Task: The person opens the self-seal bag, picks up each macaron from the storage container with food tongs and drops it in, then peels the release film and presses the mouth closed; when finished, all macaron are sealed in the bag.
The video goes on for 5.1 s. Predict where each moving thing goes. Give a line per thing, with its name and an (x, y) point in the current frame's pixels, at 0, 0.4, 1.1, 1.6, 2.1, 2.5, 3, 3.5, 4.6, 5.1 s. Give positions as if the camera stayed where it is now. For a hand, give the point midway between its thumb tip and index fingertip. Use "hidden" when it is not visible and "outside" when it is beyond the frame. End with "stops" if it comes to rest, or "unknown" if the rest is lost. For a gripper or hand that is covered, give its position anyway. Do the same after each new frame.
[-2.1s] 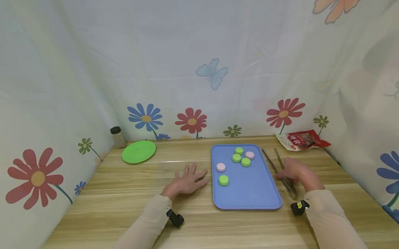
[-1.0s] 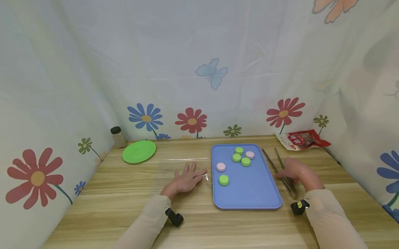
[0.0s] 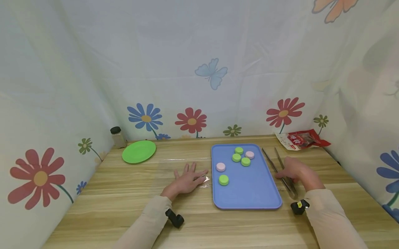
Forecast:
metal food tongs: (279, 172) (279, 172) (279, 172) (283, 172) (275, 155) (251, 164) (250, 167) (250, 167) (240, 166) (219, 168)
pink macaron: (221, 167) (221, 167) (221, 167) (221, 167) (221, 167) (221, 167) (221, 167) (221, 167) (210, 165) (200, 166)
left hand: (203, 172) (199, 167) (200, 163) stops
right hand: (274, 175) (274, 175) (275, 175) (280, 175) (274, 162) (258, 166) (254, 168) (256, 170) (245, 168) (225, 169)

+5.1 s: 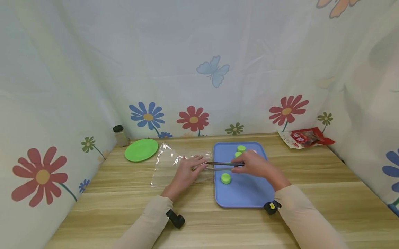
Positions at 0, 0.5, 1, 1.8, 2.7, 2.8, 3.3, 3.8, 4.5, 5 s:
metal food tongs: (221, 166) (216, 167) (209, 166) (209, 167) (203, 166) (203, 166) (201, 166) (228, 163) (255, 173) (254, 175)
pink macaron: (201, 164) (190, 165) (178, 167) (179, 169) (173, 169) stops
right hand: (227, 167) (222, 169) (213, 167) (212, 168) (205, 167) (205, 168) (203, 168) (233, 165) (264, 172) (263, 174)

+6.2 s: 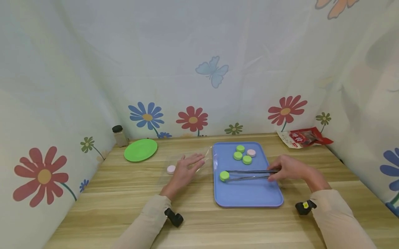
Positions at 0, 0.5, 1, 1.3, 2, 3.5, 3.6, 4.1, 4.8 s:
metal food tongs: (252, 174) (250, 163) (235, 166) (222, 167) (207, 172) (202, 173) (203, 173) (202, 173) (237, 170)
green macaron: (224, 176) (222, 159) (208, 165) (193, 168) (175, 175) (169, 179) stops
right hand: (261, 175) (260, 168) (242, 171) (231, 171) (212, 174) (207, 175) (207, 175) (205, 176) (242, 171)

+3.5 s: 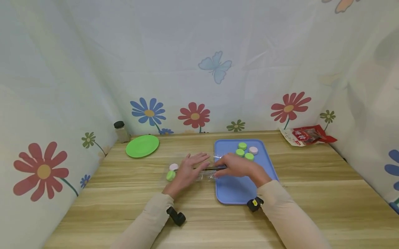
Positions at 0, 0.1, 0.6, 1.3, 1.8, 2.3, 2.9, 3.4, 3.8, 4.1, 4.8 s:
metal food tongs: (204, 170) (204, 170) (204, 170) (239, 167) (270, 153) (281, 154) (280, 155) (280, 159) (278, 159) stops
right hand: (209, 172) (209, 172) (207, 173) (245, 169) (278, 159) (287, 160) (287, 161) (289, 162) (287, 163) (285, 163) (283, 164)

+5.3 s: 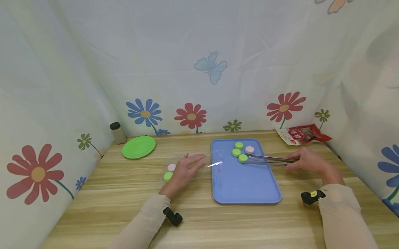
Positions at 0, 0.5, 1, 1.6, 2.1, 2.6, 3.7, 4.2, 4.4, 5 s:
metal food tongs: (271, 160) (266, 160) (262, 163) (262, 163) (254, 159) (237, 161) (208, 161) (204, 159) (205, 159) (236, 159)
green macaron: (243, 158) (238, 160) (235, 162) (235, 162) (226, 159) (209, 160) (180, 158) (175, 159) stops
right hand: (277, 164) (273, 162) (270, 165) (269, 165) (263, 161) (244, 164) (211, 165) (206, 164) (209, 163) (243, 162)

